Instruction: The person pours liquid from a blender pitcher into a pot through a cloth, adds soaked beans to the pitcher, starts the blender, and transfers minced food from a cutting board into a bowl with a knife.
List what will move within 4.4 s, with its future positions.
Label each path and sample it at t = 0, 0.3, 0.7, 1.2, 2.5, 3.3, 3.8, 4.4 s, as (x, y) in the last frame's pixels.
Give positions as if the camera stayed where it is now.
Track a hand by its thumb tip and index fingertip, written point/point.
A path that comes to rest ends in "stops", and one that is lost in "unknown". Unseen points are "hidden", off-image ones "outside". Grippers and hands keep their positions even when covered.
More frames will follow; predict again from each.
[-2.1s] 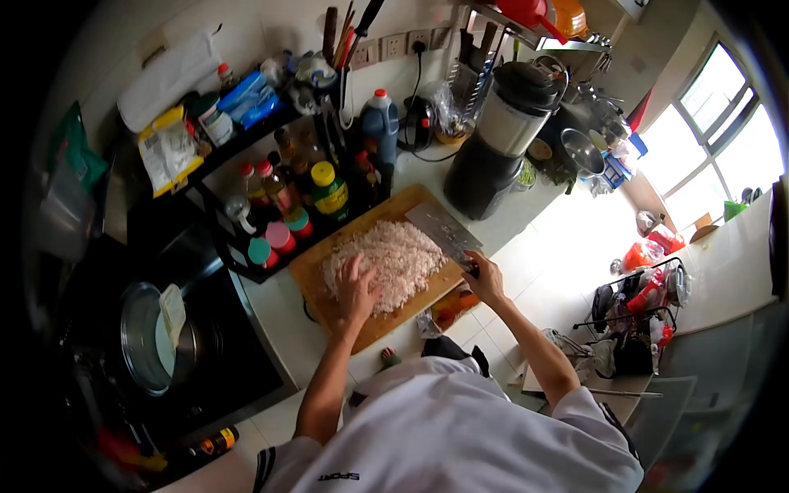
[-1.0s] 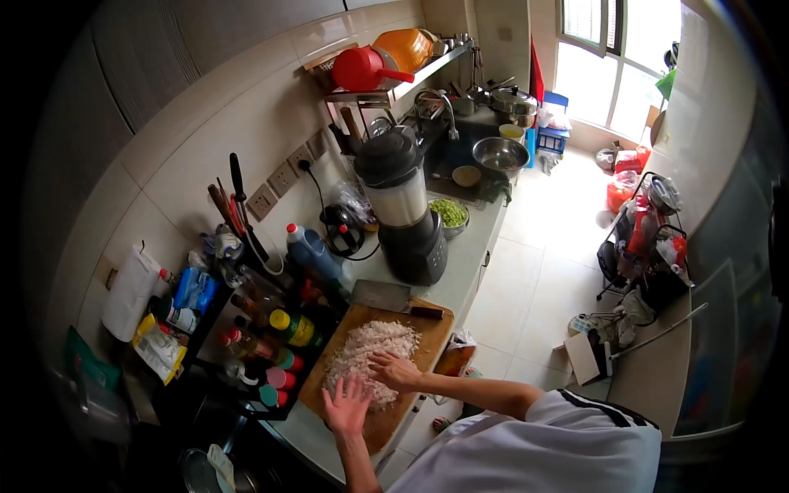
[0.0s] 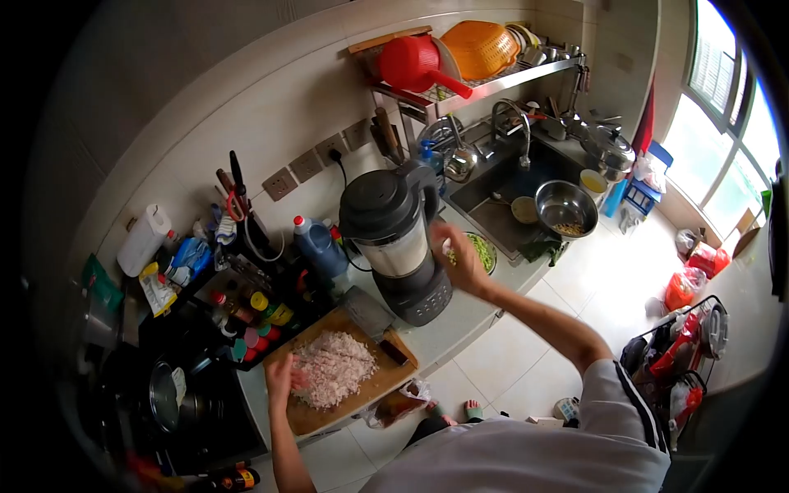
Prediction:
black blender lid: (380, 203) (380, 203) (374, 204) (377, 206) (357, 177) (519, 222) (521, 252) (519, 256)
left hand: (295, 366)/(298, 354) (255, 320)/(293, 301) (336, 335)/(329, 325) (397, 333)/(387, 321) (391, 355)/(383, 340) (411, 339)/(404, 325) (379, 323)/(388, 313) (320, 354)/(309, 343)
right hand: (441, 250)/(437, 229) (427, 184)/(410, 151) (424, 185)/(408, 160) (425, 190)/(422, 171) (385, 152)/(392, 140) (537, 246)/(529, 254) (533, 275)/(523, 285) (480, 278)/(474, 303)

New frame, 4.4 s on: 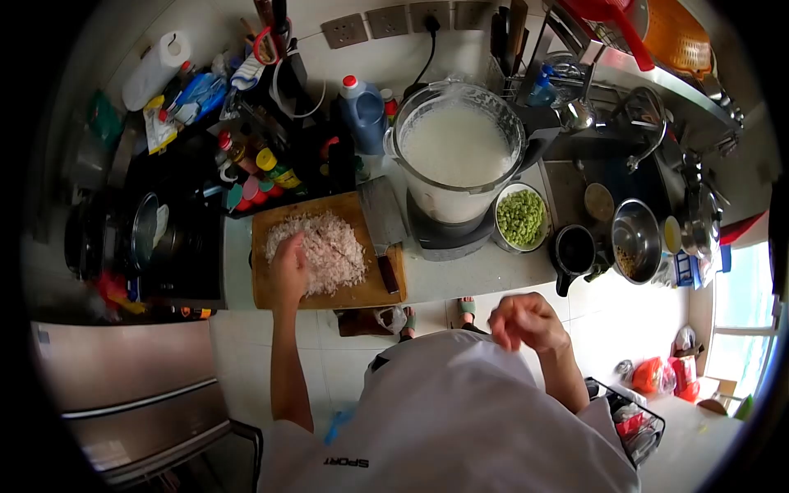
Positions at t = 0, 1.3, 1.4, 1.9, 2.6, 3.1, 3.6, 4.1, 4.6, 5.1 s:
clear blender pitcher with black handle: (455, 155) (455, 155) (455, 155) (451, 157) (236, 261) (164, 289) (122, 257) (123, 256) (128, 258) (121, 256)
pale yellow straining cloth: (160, 223) (160, 223) (160, 223) (160, 223) (160, 223) (160, 223) (160, 223) (158, 230) (139, 234) (140, 235)
left hand: (308, 251)/(300, 233) (336, 267)/(314, 248) (374, 265)/(342, 236) (469, 233)/(405, 198) (279, 336)/(235, 282) (197, 336)/(179, 305) (144, 277)/(140, 260) (158, 240)/(152, 226) (142, 250)/(138, 234) (140, 250)/(136, 235)
right hand: (529, 311)/(502, 331) (540, 175)/(550, 145) (529, 159)/(533, 124) (518, 148)/(529, 149) (326, 284)/(328, 261) (194, 306)/(193, 288) (131, 275)/(133, 270) (131, 275)/(133, 270) (133, 267)/(134, 265) (120, 253)/(124, 250)

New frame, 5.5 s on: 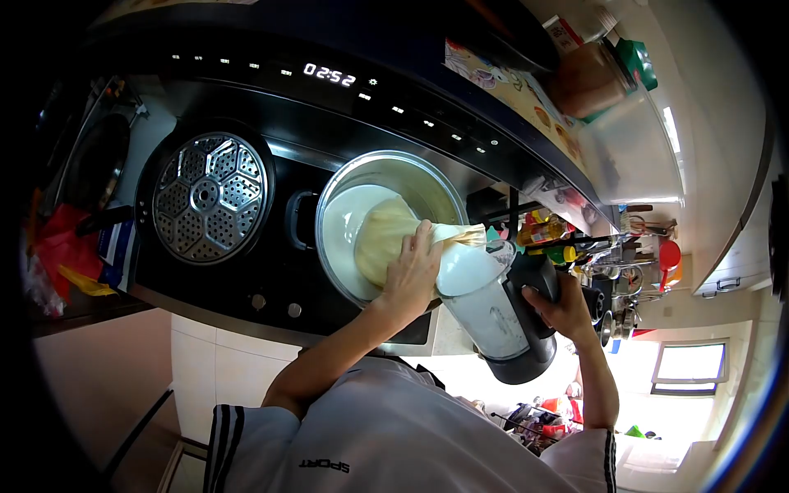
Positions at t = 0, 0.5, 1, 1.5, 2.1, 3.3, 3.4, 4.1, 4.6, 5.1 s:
clear blender pitcher with black handle: (488, 308) (496, 294) (490, 284) (490, 292) (508, 340) (576, 393) (586, 389) (635, 336) (638, 332) (642, 313)
pale yellow straining cloth: (394, 239) (391, 243) (384, 244) (386, 244) (452, 255) (444, 242) (444, 242) (444, 242) hidden hidden
left hand: (424, 274)/(436, 244) (427, 273)/(434, 252) (421, 278)/(423, 252) (429, 280)/(432, 248) (450, 277)/(469, 237) (546, 335)/(554, 327) (554, 349)/(564, 341) (610, 359)/(612, 347) (612, 340)/(616, 333) (619, 324)/(620, 319)
right hand: (527, 289)/(536, 290) (502, 253)/(523, 245) (474, 240)/(501, 229) (493, 260)/(514, 249) (532, 344)/(537, 328) (580, 414)/(581, 414) (590, 408)/(588, 410) (634, 358)/(635, 357) (640, 349)/(642, 346) (646, 320)/(648, 316)

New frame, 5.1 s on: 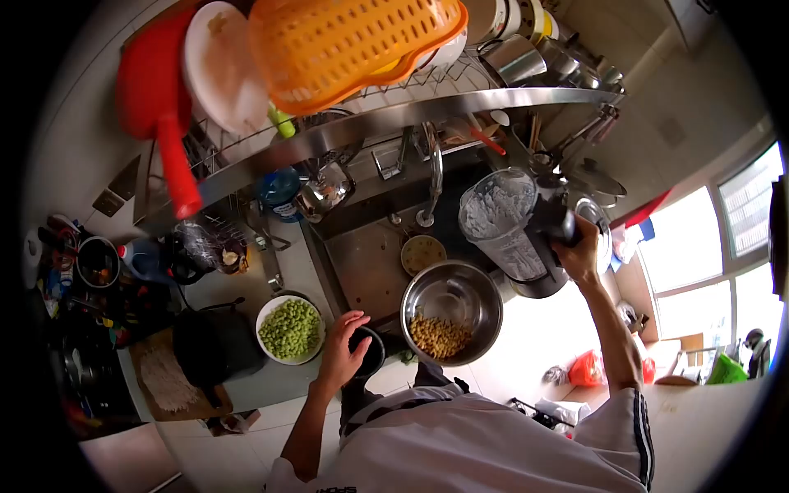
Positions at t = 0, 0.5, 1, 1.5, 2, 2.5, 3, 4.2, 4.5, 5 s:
clear blender pitcher with black handle: (512, 228) (459, 206) (428, 225) (430, 225) (432, 233) stops
left hand: (370, 339)/(368, 320) (392, 279)/(388, 268) (384, 178)/(383, 159) (378, 196)/(377, 179) (387, 269)/(384, 253) (406, 263)/(392, 244) (406, 262)/(394, 241) (404, 250)/(384, 223) (376, 270)/(346, 249) (384, 275)/(374, 259)
right hand: (552, 238)/(554, 219) (487, 205)/(478, 190) (462, 227)/(459, 212) (461, 233)/(459, 216) (465, 236)/(463, 217) (468, 240)/(465, 225) stops

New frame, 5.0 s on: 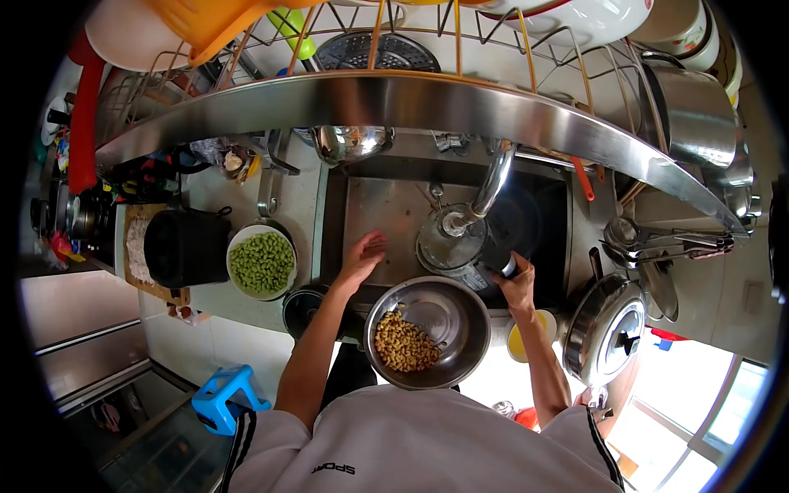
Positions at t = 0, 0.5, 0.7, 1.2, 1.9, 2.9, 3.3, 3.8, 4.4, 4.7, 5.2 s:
left hand: (382, 256)/(381, 232) (405, 252)/(409, 235) (407, 251)/(410, 232) (433, 153)/(431, 128) (419, 151)/(426, 137) (422, 156)/(426, 120) (436, 144)/(431, 124) (431, 145)/(428, 126) (435, 145)/(429, 128) (435, 144)/(432, 129) (438, 143)/(439, 136)

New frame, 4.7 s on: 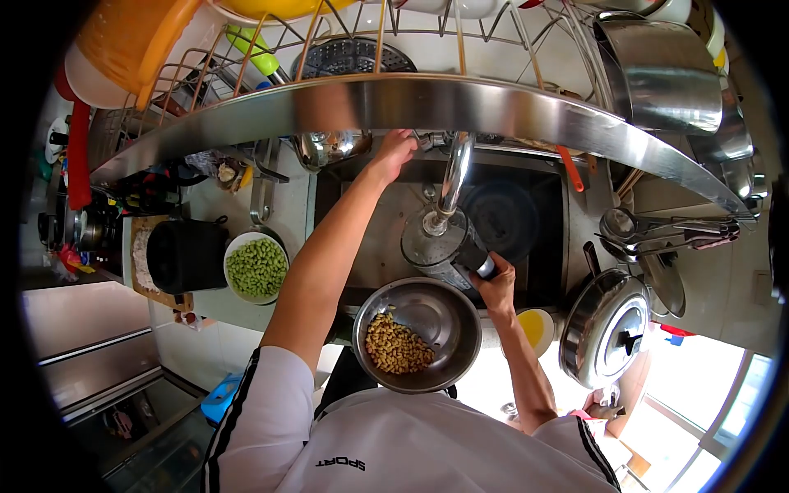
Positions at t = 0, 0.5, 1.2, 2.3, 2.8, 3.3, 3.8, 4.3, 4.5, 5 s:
clear blender pitcher with black handle: (440, 243) (438, 243) (438, 240) (441, 238) (445, 240) (452, 238) (514, 239) (466, 342) (292, 361) (87, 280)
chrome faucet lever: (422, 142) (425, 143) hidden hidden (436, 139) (433, 130) stops
left hand: (415, 144)/(413, 129) (419, 143)/(420, 135) (419, 128)/(420, 130) (433, 141)/(426, 127) (428, 142)/(422, 135) (424, 134)/(418, 122) (376, 233)/(382, 210) (413, 385)/(400, 308) (308, 404)/(253, 335) (112, 324)/(86, 282)
right hand: (472, 274)/(480, 262) (470, 273)/(478, 263) (470, 276)/(478, 267) (472, 279)/(478, 268) (472, 279)/(478, 268) (479, 277)/(487, 267) (524, 287)/(539, 276) (515, 423)/(552, 407) (352, 448)/(395, 445) (107, 305)/(94, 286)

